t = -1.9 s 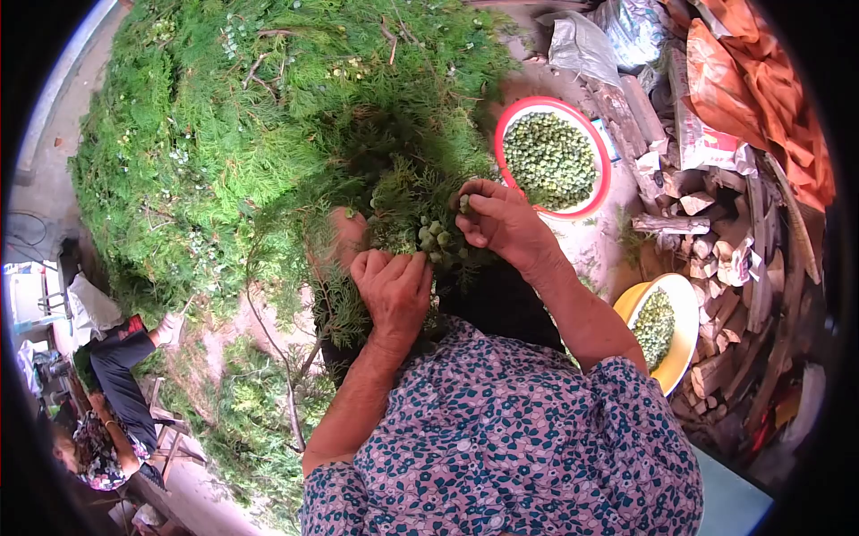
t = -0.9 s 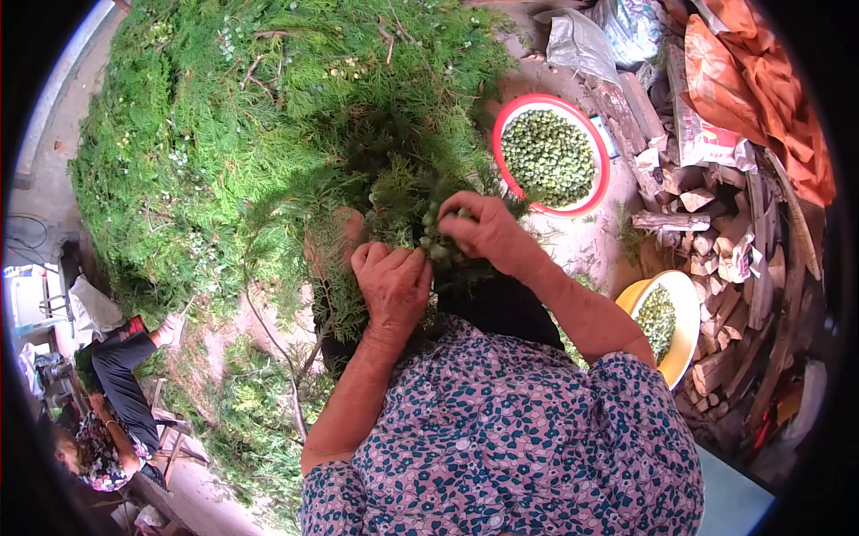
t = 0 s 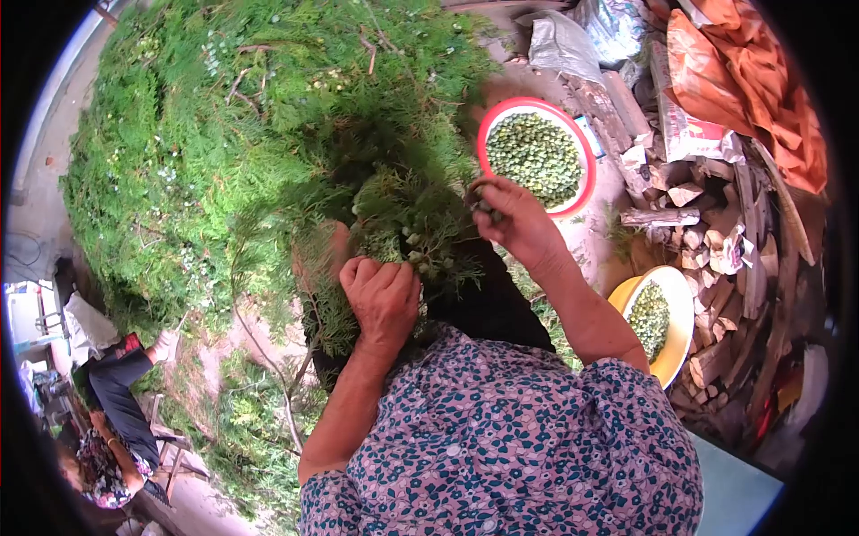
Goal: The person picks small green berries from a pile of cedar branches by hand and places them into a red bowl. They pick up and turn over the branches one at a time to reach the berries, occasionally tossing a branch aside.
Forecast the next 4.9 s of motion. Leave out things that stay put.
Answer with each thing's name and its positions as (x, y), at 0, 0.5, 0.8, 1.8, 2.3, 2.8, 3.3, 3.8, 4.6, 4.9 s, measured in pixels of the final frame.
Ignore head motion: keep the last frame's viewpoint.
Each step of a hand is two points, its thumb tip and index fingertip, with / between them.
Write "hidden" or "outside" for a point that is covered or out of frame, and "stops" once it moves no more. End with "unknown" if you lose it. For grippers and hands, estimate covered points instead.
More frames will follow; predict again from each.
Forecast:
cedar branch with green berries: (369, 239) (392, 228) (375, 237) (359, 247) (354, 246) (359, 247) (356, 245) (360, 241) (379, 235) (379, 234)
handful of green berries: hidden hidden hidden hidden hidden (469, 201) (455, 221) (439, 244) (460, 252) (460, 248)
left hand: (413, 274)/(409, 270) (415, 274)/(414, 269) (414, 276)/(414, 267) (410, 283)/(414, 267) (410, 282)/(412, 267) (410, 276)/(410, 267) (411, 275)/(410, 267) (411, 272)/(407, 260) (414, 269)/(410, 256) (415, 266)/(410, 252)
right hand: (481, 194)/(471, 194) (617, 131)/(605, 131) (545, 143)/(539, 138) (407, 238)/(411, 229) (433, 232)/(438, 211) (465, 177)/(465, 177) (419, 245)/(421, 240) (449, 223)/(436, 215) (445, 253)/(445, 249) (449, 253)/(445, 253)

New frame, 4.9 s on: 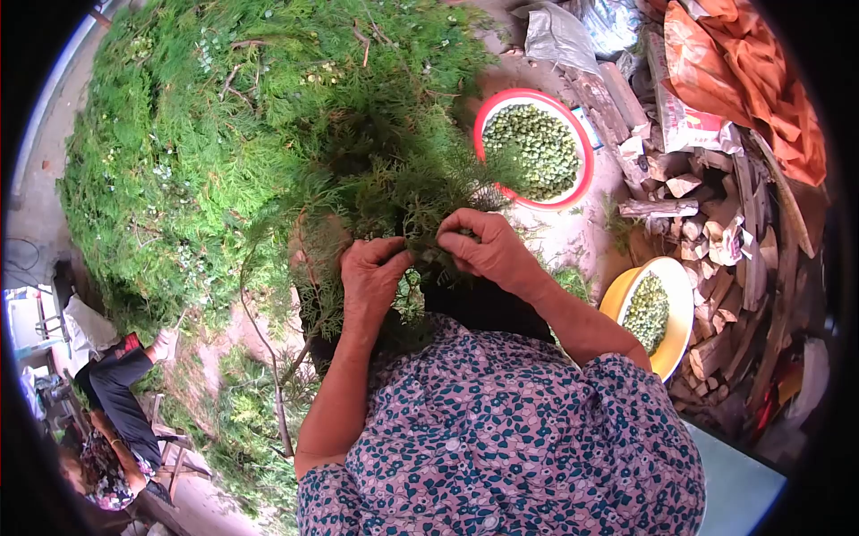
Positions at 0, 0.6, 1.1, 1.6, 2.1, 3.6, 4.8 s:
cedar branch with green berries: (376, 225) (372, 223) (390, 213) (398, 211) stops
handful of green berries: (457, 238) (455, 231) (458, 234) (458, 235) (460, 225) (440, 234) hidden
left hand: (412, 257)/(407, 244) (409, 255)/(405, 246) (409, 250)/(399, 222) (430, 247)/(422, 240) (449, 249)/(454, 233) (430, 256)/(424, 246) (161, 341)/(149, 329)
right hand: (447, 243)/(442, 243) (444, 237)/(439, 234) (465, 212)/(453, 215) (463, 210)/(451, 217) (466, 201)/(451, 202) (440, 231)/(430, 226) (601, 134)/(592, 133)

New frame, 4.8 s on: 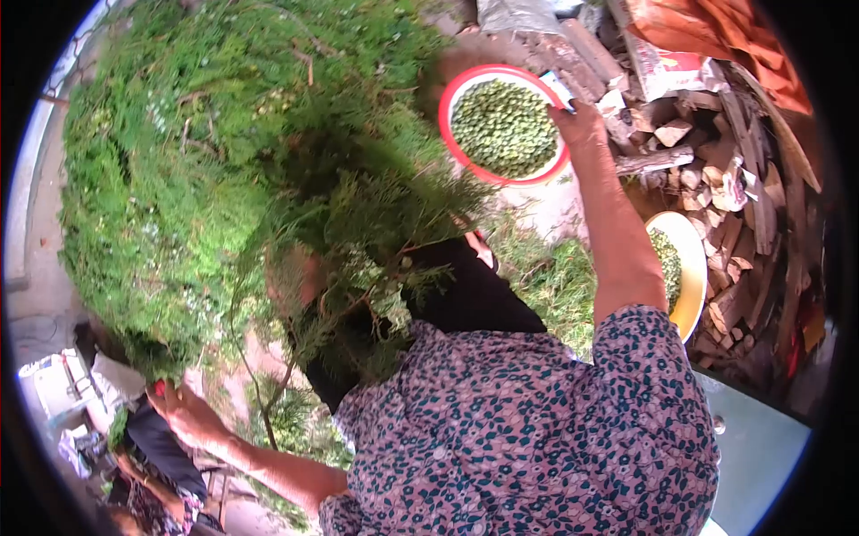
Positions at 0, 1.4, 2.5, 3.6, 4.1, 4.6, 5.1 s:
cedar branch with green berries: (365, 252) (214, 195) (260, 246) (275, 244) (275, 241) (281, 242) (287, 236)
left hand: (175, 387)/(164, 378) (153, 252)/(141, 209) (229, 293)/(248, 293) (250, 283)/(257, 284) (260, 280)/(265, 272) (252, 280)/(266, 281) (259, 280)/(285, 276)
right hand: (570, 97)/(561, 98) (373, 270)/(364, 278) (244, 277)/(240, 266) (264, 281)/(261, 274) (257, 277)/(262, 264) (273, 268)/(270, 264) (278, 248)/(273, 233)

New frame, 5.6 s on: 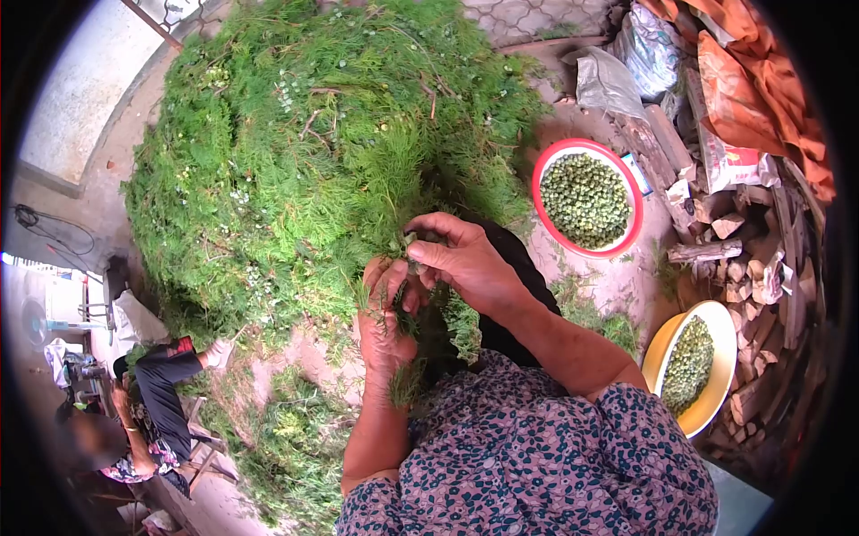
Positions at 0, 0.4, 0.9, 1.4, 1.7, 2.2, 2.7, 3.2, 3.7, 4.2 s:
handful of green berries: (421, 247) (424, 250) (437, 262) (447, 240) hidden hidden hidden (449, 263) (457, 262) (457, 248)
left hand: (389, 276)/(397, 277) (393, 270)/(398, 275) (383, 265)/(387, 268) (406, 267)/(405, 264) (407, 269)/(402, 273) (387, 269)/(403, 277) (405, 268)/(409, 269) (401, 265)/(413, 268) (398, 268)/(408, 270) (404, 268)/(413, 278)
right hand: (416, 246)/(408, 236) (417, 249)/(418, 242) (434, 251)/(428, 245) (425, 248)/(427, 241) (443, 220)/(443, 222) (429, 246)/(422, 232) (429, 241)/(429, 238) (444, 233)/(428, 234) (455, 229)/(442, 238) (430, 253)/(430, 242)

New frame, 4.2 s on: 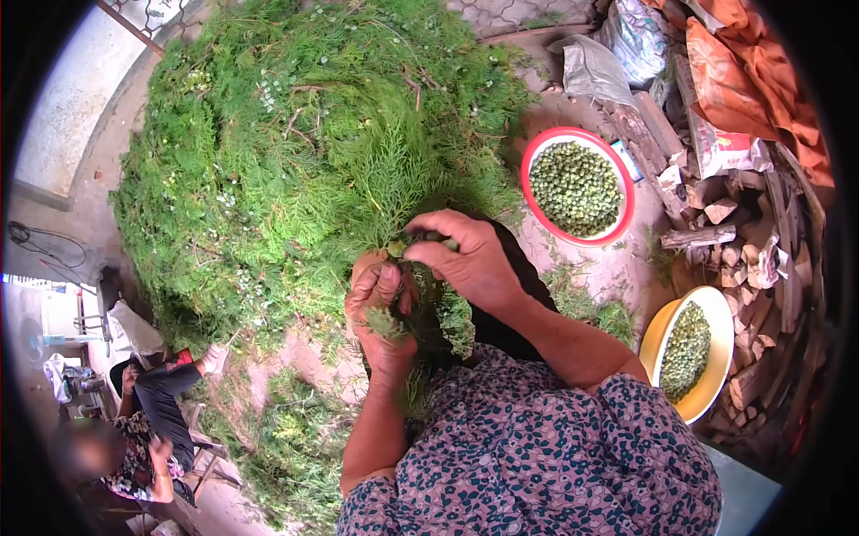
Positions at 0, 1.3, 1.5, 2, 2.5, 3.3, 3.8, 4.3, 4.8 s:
cedar branch with green berries: (389, 247) (387, 243) (386, 246) (398, 246) (377, 249) (380, 251) (387, 250) (391, 252) (372, 258)
left hand: (389, 265)/(400, 275) (358, 264)/(379, 271) (360, 262)/(381, 270) (375, 266)/(395, 269) (355, 265)/(375, 274) (349, 271)/(373, 279) (360, 269)/(381, 279) (370, 272)/(386, 279) (347, 275)/(361, 284)
right hand: (416, 249)/(415, 237) (621, 149)/(613, 149) (505, 186)/(501, 176) (424, 236)/(429, 226) (451, 216)/(449, 201) (423, 240)/(417, 235) (414, 250)/(413, 226) (419, 248)/(425, 232) (507, 183)/(503, 176)

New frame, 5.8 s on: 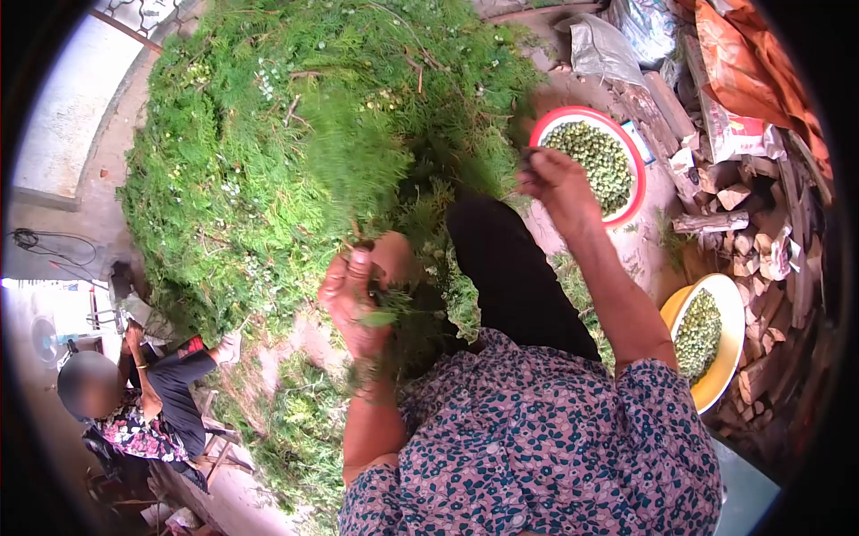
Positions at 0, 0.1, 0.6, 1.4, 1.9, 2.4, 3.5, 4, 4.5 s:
cedar branch with green berries: (365, 247) (357, 257) (351, 274) (381, 286) (382, 288) (379, 294) (378, 306) (383, 302) (386, 302)
left hand: (362, 248)/(375, 260) (339, 251)/(354, 256) (314, 265)/(325, 263) (383, 304)/(369, 293) (385, 305)/(372, 297) (387, 304)/(379, 299) (381, 328)/(374, 318) (400, 331)/(389, 318) (385, 315)/(370, 303)
right hand: (538, 156)/(528, 154) (494, 182)/(484, 182) (404, 260)/(393, 232) (408, 254)/(402, 240) (402, 244)/(400, 238) (383, 284)/(379, 277) (401, 320)/(389, 312) (397, 321)/(391, 310) (410, 300)/(406, 303)

